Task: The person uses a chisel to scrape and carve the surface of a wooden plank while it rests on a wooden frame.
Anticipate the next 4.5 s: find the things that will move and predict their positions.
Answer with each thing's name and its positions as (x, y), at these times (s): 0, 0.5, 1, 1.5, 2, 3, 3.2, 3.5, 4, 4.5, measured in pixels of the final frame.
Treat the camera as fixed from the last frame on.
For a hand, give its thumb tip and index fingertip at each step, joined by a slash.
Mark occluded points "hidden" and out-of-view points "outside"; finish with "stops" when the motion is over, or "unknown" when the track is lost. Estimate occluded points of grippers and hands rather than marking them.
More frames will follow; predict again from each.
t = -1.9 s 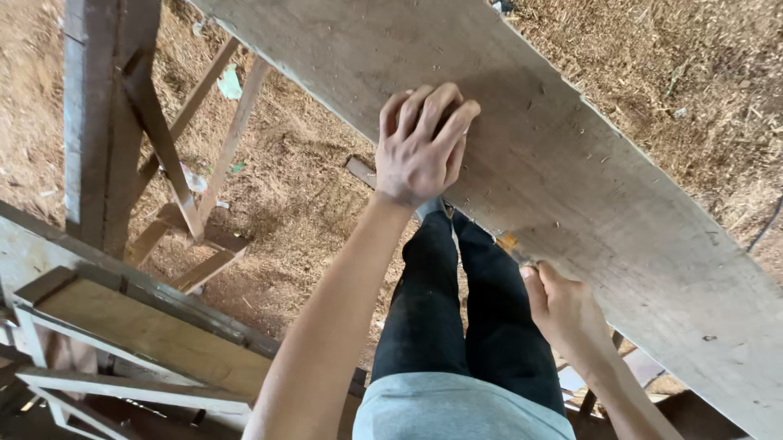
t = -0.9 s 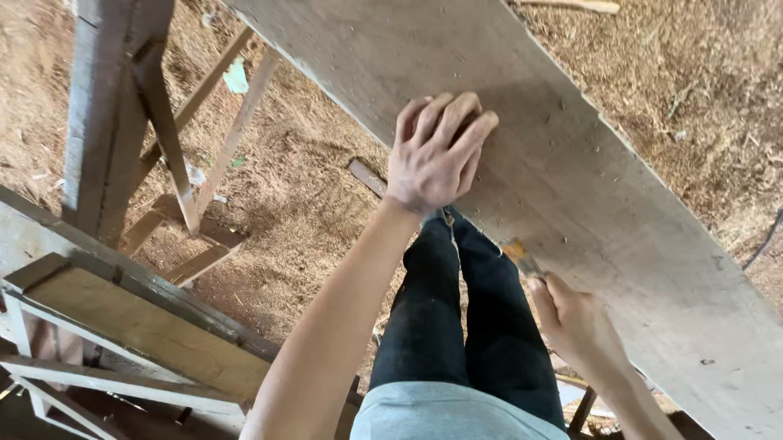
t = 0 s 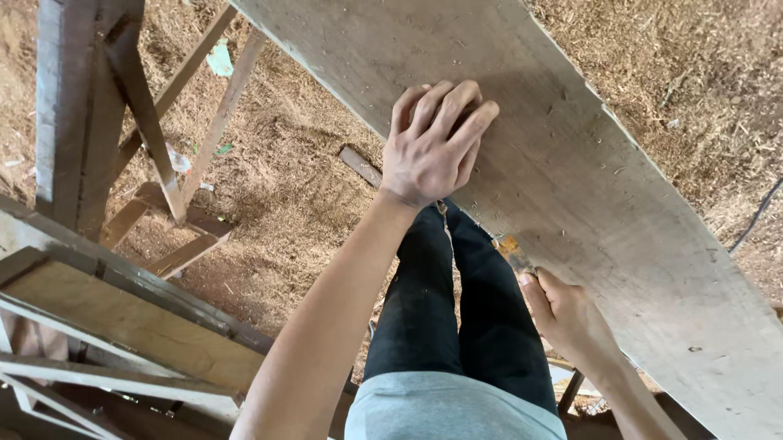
rusty chisel with dark handle: (521, 264) (521, 251) (526, 263) (515, 259) (517, 266) (525, 259) (495, 241) (519, 261) (520, 269) (529, 273)
right hand: (528, 277)/(541, 300) (528, 276)/(537, 286) (529, 276)/(550, 297) (523, 273)/(536, 295) (515, 268)/(522, 294) (530, 261)/(538, 274) (507, 261)/(522, 280) (520, 272)/(532, 296) (519, 276)/(526, 295) (527, 285)/(535, 312)

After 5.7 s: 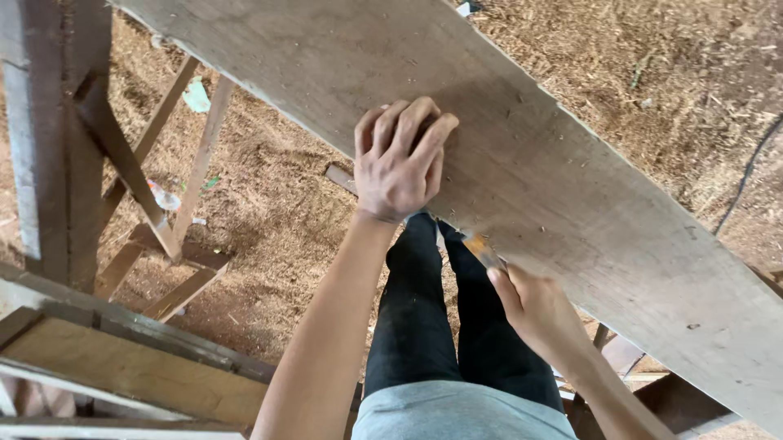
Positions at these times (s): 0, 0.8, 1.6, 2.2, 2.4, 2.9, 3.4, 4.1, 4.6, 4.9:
rusty chisel with dark handle: (491, 262) (478, 238) (475, 248) (438, 277) (395, 253) (409, 208) (381, 169) (385, 187) (385, 174) (352, 169)
left hand: (437, 130)/(451, 108) (433, 126)/(446, 103) (428, 117)/(442, 95) (424, 141)/(422, 122) (400, 138)/(393, 113) (430, 171)/(450, 171) (438, 158)/(453, 159) (437, 164)/(452, 164) (440, 159)/(455, 166) (442, 160)/(459, 162)
right hand: (493, 262)/(504, 276) (488, 261)/(504, 284) (471, 248)/(477, 259) (432, 291)/(430, 266) (393, 280)/(407, 250) (381, 224)/(413, 206) (344, 187)/(380, 181) (373, 185)/(404, 183) (358, 188)/(386, 184) (338, 175)/(313, 173)

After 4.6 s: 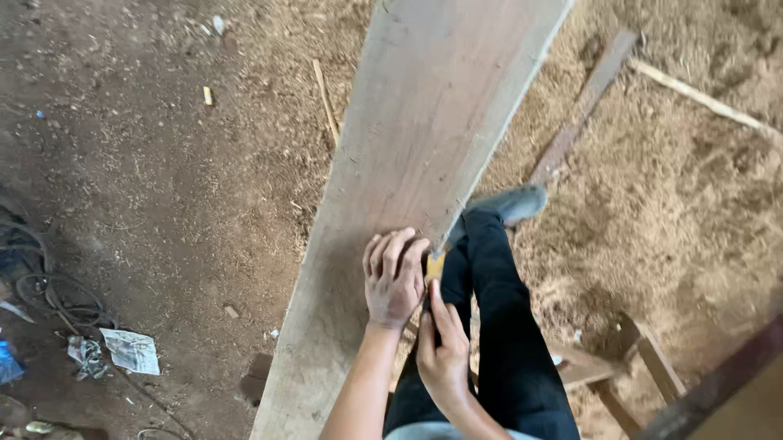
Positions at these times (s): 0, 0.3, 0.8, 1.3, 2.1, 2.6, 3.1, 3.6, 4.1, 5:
rusty chisel with dark handle: (432, 288) (439, 294) (439, 300) (446, 262) (444, 282) (458, 264) (454, 260) (454, 270) (443, 274) (463, 249)
right hand: (433, 319)/(441, 290) (435, 313)/(427, 331) (428, 310)/(424, 330) (443, 291)/(435, 311) (442, 289)/(437, 308) (451, 283)/(443, 304) (453, 275)/(447, 298) (443, 282)/(440, 296) (443, 295)/(436, 319) (454, 282)/(449, 307)

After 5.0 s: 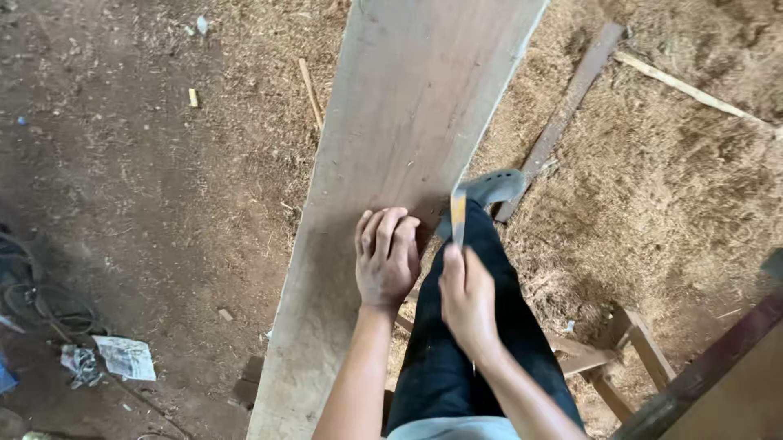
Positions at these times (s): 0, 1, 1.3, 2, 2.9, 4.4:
rusty chisel with dark handle: (458, 233) (465, 226) (449, 255) (461, 263) (446, 250) (516, 251)
right hand: (450, 268)/(446, 295) (460, 257)/(452, 285) (447, 277)/(441, 297) (447, 273)/(439, 295) (460, 281)/(454, 303) (522, 267)/(537, 263)

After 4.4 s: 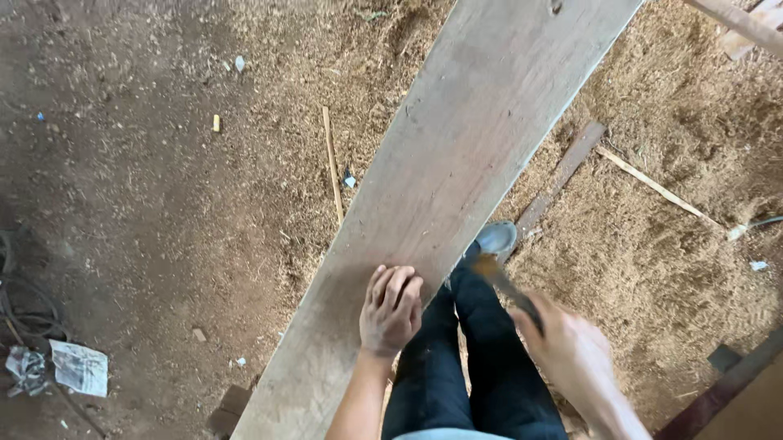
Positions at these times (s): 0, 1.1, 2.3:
rusty chisel with dark handle: (508, 288) (436, 302) (446, 294)
left hand: (414, 284)/(418, 273) (417, 275)/(422, 265) (423, 299)/(422, 263)
right hand: (513, 306)/(528, 299) (436, 333)/(437, 351) (434, 322)/(436, 327)

